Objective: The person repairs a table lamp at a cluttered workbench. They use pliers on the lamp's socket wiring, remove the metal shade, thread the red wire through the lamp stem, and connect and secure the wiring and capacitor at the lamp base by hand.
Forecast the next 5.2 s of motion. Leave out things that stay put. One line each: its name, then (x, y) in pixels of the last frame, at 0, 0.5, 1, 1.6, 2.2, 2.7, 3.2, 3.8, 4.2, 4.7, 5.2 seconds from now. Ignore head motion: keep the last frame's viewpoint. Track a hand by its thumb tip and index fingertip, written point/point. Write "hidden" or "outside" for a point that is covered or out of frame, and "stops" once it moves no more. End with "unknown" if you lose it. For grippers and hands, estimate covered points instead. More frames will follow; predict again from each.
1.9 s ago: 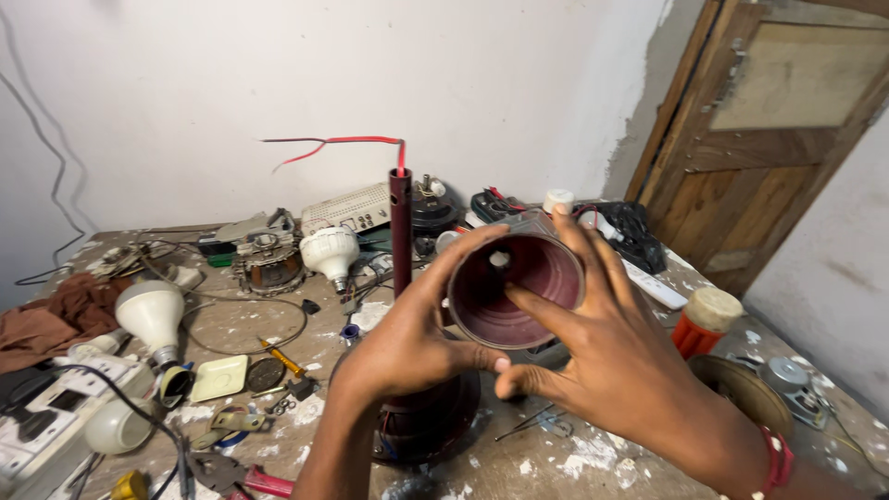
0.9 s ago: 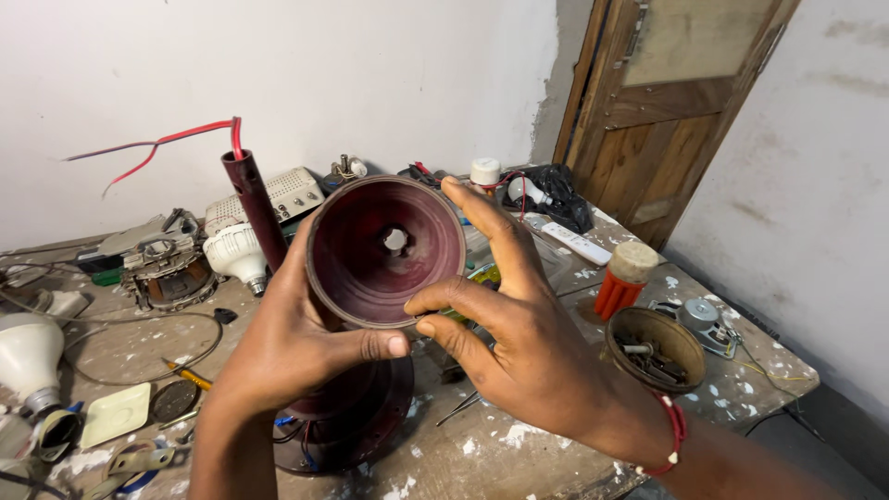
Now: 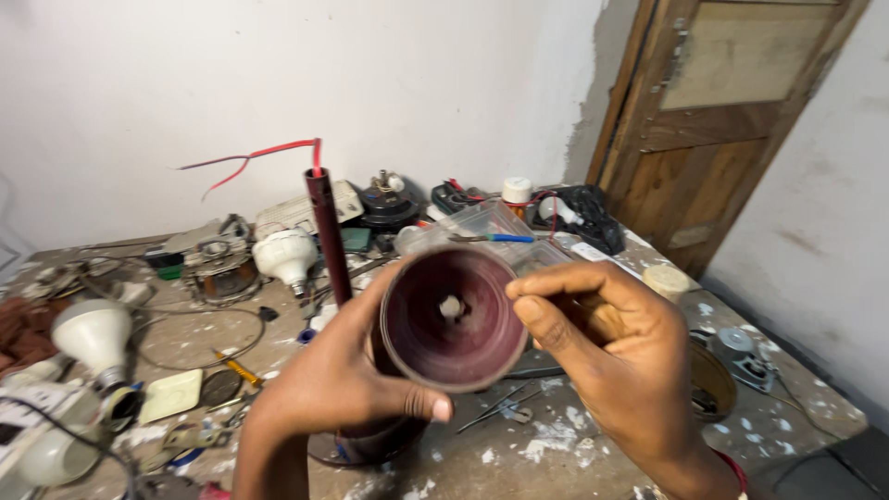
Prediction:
maroon cup-shaped shade: (453, 317) outside outside (88, 476) (271, 416) (441, 349) (431, 249) (355, 240) stops
maroon bell-shaped ribbed cover: (361, 346) (361, 346) (361, 346) (361, 346) (361, 346) (361, 346) (361, 346) (361, 346) (361, 346) (376, 361) (370, 355)
clear plastic tool box: (500, 243) (500, 243) (500, 243) (500, 243) (500, 243) (500, 243) (500, 243) (500, 243) (500, 243) (521, 276) (529, 266)
left hand: (449, 421)/(430, 260) outside/(44, 449) outside outside/(11, 451) outside/(250, 394) (309, 373)/(355, 377) (255, 323)/(301, 342) (277, 315)/(311, 337) (307, 321)/(320, 345) (346, 345)/(326, 342) (351, 345)/(329, 337)
right hand: (530, 312)/(528, 292) (353, 433)/(352, 417) (237, 436)/(224, 437) (240, 434)/(211, 418) (329, 456)/(306, 412) (495, 370)/(483, 334) (455, 257)/(462, 233) (363, 237)/(373, 212) (482, 215)/(495, 212) (477, 322)/(489, 313) (485, 309)/(502, 295)

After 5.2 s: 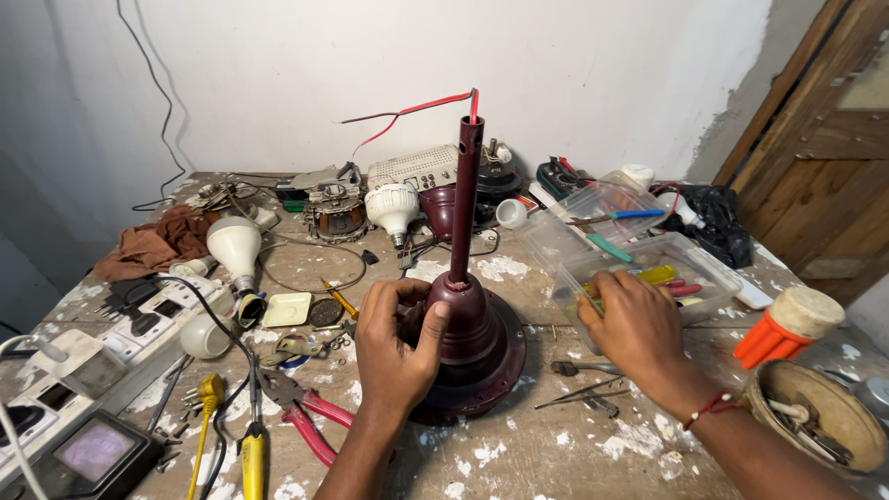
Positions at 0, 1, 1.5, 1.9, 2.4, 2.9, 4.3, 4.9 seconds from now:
maroon bell-shaped ribbed cover: (460, 317) (475, 301) (492, 282) (497, 281) (489, 284) (486, 287) (480, 283) (481, 280)
maroon round lamp base with stem: (465, 372) (465, 372) (465, 372) (465, 372) (465, 372) (465, 372) (489, 343) (487, 344)
left hand: (446, 302)/(426, 292) (459, 297)/(442, 281) (481, 275)/(466, 259) (484, 278)/(473, 258) (469, 277)/(462, 258) (445, 259)/(451, 254) (478, 339)/(451, 259) (476, 340)/(446, 248)
right hand: (577, 298)/(598, 287) (477, 329)/(499, 260) (487, 305)/(517, 247) (494, 305)/(517, 253) (484, 303)/(504, 250) (482, 300)/(504, 254) (467, 296)/(479, 253) (467, 292)/(487, 246)

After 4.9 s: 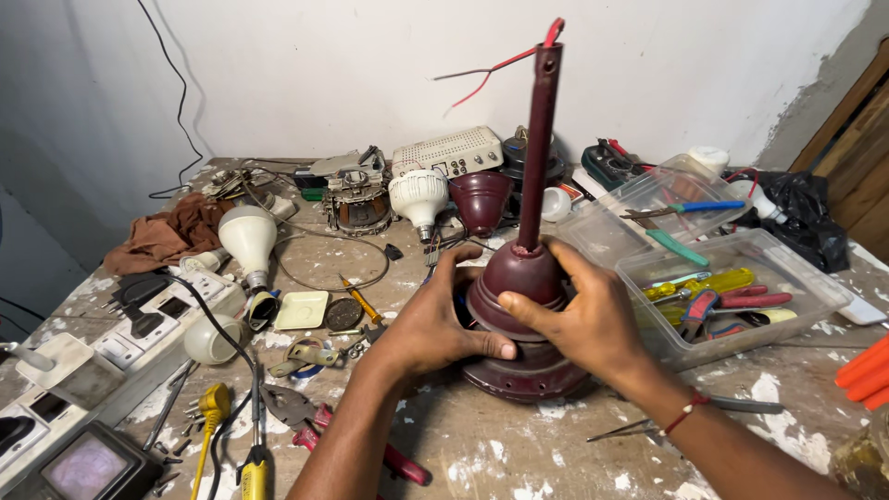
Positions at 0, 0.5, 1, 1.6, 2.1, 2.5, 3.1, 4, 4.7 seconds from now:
maroon bell-shaped ribbed cover: (521, 287) (538, 251) (548, 254) (538, 232) (541, 231) (544, 227) (558, 218) (585, 192) (616, 193)
maroon round lamp base with stem: (525, 361) (534, 355) (540, 351) (535, 341) (534, 348) (533, 347) (534, 344) (536, 339) (527, 327)
left hand: (515, 363)/(478, 247) (519, 363)/(485, 253) (523, 362)/(495, 260) (520, 356)/(493, 265) (519, 358)/(494, 266) (520, 359)/(495, 270) (519, 359)/(495, 278) (523, 362)/(500, 279) (537, 304)/(474, 178)
right hand: (504, 303)/(528, 246) (512, 280)/(547, 214) (529, 268)/(562, 195) (523, 246)/(536, 191) (526, 249)/(546, 184) (525, 248)/(551, 171) (539, 233)/(556, 169) (575, 196)/(587, 131) (607, 202)/(601, 131)

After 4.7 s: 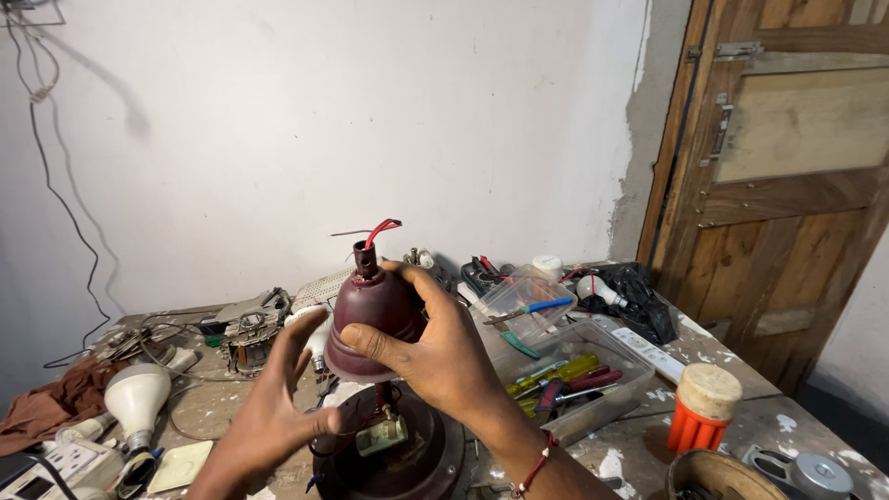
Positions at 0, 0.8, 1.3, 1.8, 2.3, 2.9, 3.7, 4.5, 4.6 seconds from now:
maroon bell-shaped ribbed cover: (374, 322) (359, 312) (349, 304) (361, 329) (366, 319) (376, 327) (375, 323) (384, 305) (381, 308)
left hand: (346, 420)/(319, 314) (354, 359)/(344, 280) (372, 324)/(336, 265) (377, 315)/(355, 284) (406, 325)/(357, 282) (381, 336)/(351, 265) (368, 365)/(362, 303) (364, 364)/(359, 277) (365, 362)/(360, 277)
right hand: (348, 333)/(369, 277) (374, 362)/(395, 265) (383, 343)/(379, 276) (355, 384)/(379, 284) (347, 379)/(392, 278) (358, 361)/(376, 281) (349, 342)/(379, 271) (364, 316)/(396, 260) (358, 325)/(391, 263)

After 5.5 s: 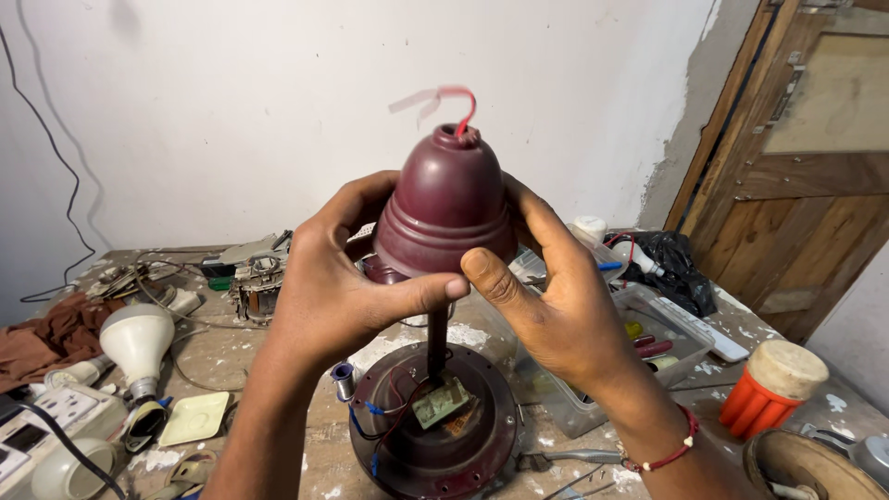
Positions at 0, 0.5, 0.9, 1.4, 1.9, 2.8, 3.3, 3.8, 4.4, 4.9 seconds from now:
maroon bell-shaped ribbed cover: (449, 206) (392, 124) (333, 127) (276, 162) (255, 182) (212, 167) (316, 198) (417, 329) (374, 326) (253, 311)
red and black wire: (451, 92) (451, 92) (451, 92) (451, 92) (272, 168) (396, 24) (358, 153) stops
left hand: (467, 291)/(407, 183) (376, 181)/(380, 161) (229, 132)/(337, 141) (167, 157)/(297, 152) (165, 192)/(270, 172) (140, 154)/(222, 171) (304, 287)/(283, 155) (402, 444)/(405, 250) (384, 401)/(367, 278) (272, 350)/(235, 279)
right hand: (467, 261)/(478, 175) (468, 258)/(498, 170) (448, 289)/(465, 210) (348, 183)/(354, 138) (292, 165)/(304, 149) (448, 80)/(454, 95) (486, 206)/(496, 178) (416, 373)/(436, 231) (419, 370)/(438, 239) (481, 388)/(497, 297)

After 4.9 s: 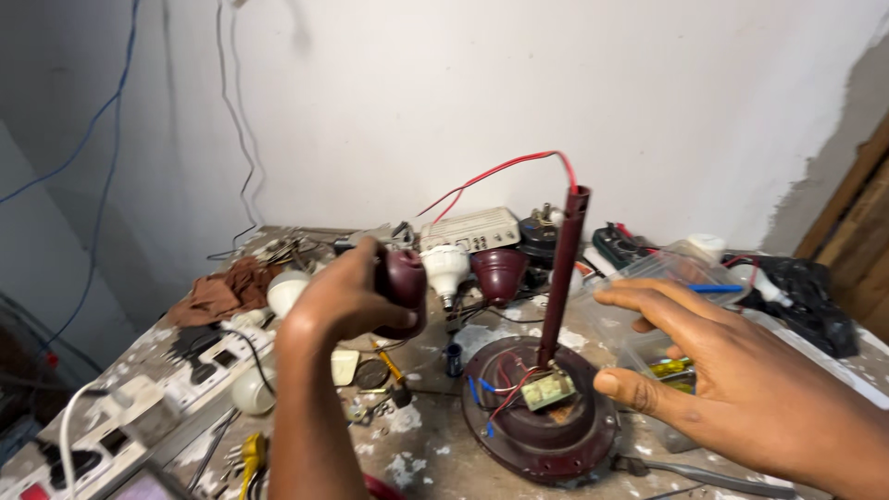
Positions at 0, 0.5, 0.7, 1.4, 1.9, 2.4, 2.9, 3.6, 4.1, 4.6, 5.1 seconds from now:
maroon bell-shaped ribbed cover: (399, 289) (466, 294) (480, 306) stops
left hand: (412, 323)/(385, 261) (473, 320)/(450, 261) (484, 336)/(463, 278) (493, 335)/(478, 310) (547, 359)/(549, 338) (527, 358)/(529, 342) (526, 355)/(518, 341) (531, 358)/(530, 346) (525, 367)/(521, 349) (527, 364)/(515, 339) (523, 363)/(518, 353)
right hand: (597, 380)/(613, 304) (561, 371)/(599, 346) (553, 376)/(594, 358) (598, 355)/(615, 322) (580, 337)/(573, 307) (546, 314)/(562, 308) (537, 311)/(555, 311) (538, 312)/(541, 309) (540, 310)/(533, 306) (526, 313)/(530, 308) (530, 316)/(541, 312)

